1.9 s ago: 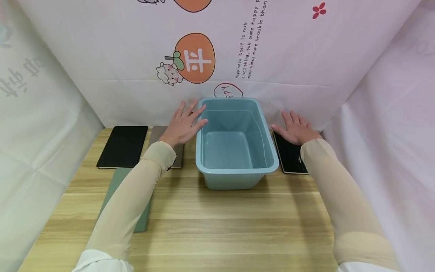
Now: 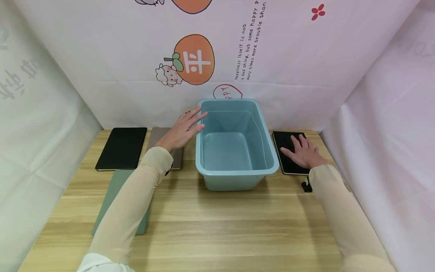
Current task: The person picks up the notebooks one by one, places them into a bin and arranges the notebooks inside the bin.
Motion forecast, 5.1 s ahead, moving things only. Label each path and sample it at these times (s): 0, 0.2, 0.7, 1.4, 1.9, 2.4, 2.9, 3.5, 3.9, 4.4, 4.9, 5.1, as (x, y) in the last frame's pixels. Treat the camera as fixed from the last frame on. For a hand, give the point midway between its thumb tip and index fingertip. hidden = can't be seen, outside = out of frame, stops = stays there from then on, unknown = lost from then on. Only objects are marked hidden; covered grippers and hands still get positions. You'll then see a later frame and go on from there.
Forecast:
right hand: (291, 142) (294, 144) (298, 150) (300, 156) (305, 159) (308, 161) (311, 162) (313, 161) (314, 157) (318, 152) stops

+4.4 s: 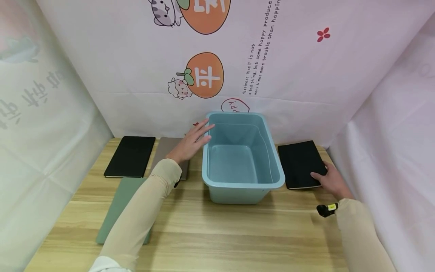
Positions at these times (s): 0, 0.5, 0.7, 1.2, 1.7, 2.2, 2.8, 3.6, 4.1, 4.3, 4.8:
black notebook: (302, 164) (302, 164) (302, 163) (303, 162) (306, 156) (313, 146) (313, 135) (303, 124) (292, 120) (288, 120) (279, 122)
right hand: (324, 166) (325, 164) (324, 164) (324, 163) (329, 157) (336, 147) (339, 137) (330, 127) (318, 123) (313, 123) (303, 124)

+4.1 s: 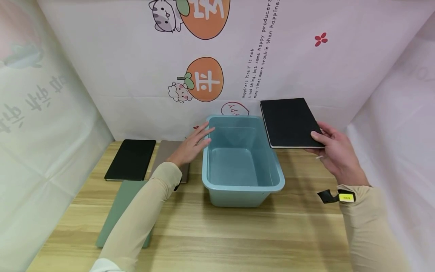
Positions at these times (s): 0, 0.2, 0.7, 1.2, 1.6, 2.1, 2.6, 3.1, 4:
black notebook: (291, 123) (287, 123) (278, 124) (268, 127) (261, 127) (254, 125) (250, 126) (245, 128) (241, 135)
right hand: (317, 126) (312, 126) (302, 127) (292, 126) (286, 126) (281, 123) (278, 124) (271, 125) (265, 129)

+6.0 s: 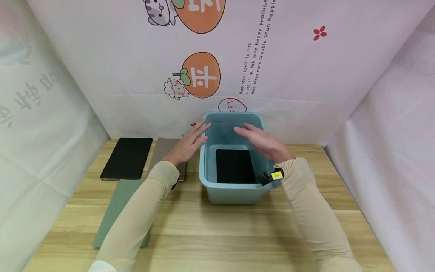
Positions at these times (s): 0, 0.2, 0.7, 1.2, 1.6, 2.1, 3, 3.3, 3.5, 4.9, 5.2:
left hand: (213, 131) (213, 131) (213, 131) (213, 131) (212, 129) (207, 128) (195, 126) (192, 127) unknown

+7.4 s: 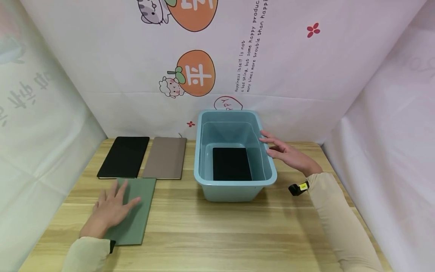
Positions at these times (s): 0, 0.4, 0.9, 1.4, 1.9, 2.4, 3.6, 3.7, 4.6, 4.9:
green notebook: (133, 214) (133, 214) (133, 214) (133, 214) (127, 208) (128, 208) (125, 201) (125, 200) (125, 196) (123, 191)
left hand: (137, 188) (132, 197) (125, 205) (119, 210) (118, 214) (119, 212) (109, 196) (109, 195) (107, 189) (104, 185)

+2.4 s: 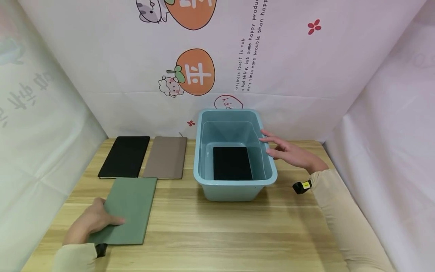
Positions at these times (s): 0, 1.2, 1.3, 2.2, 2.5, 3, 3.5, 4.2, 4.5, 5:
green notebook: (126, 209) (123, 203) (123, 202) (121, 198) (119, 194) (122, 180) (127, 165) (133, 154) (136, 149) (149, 142)
left hand: (120, 212) (110, 196) (110, 195) (108, 189) (104, 186) (103, 176) (108, 165) (115, 158) (120, 153) (133, 146)

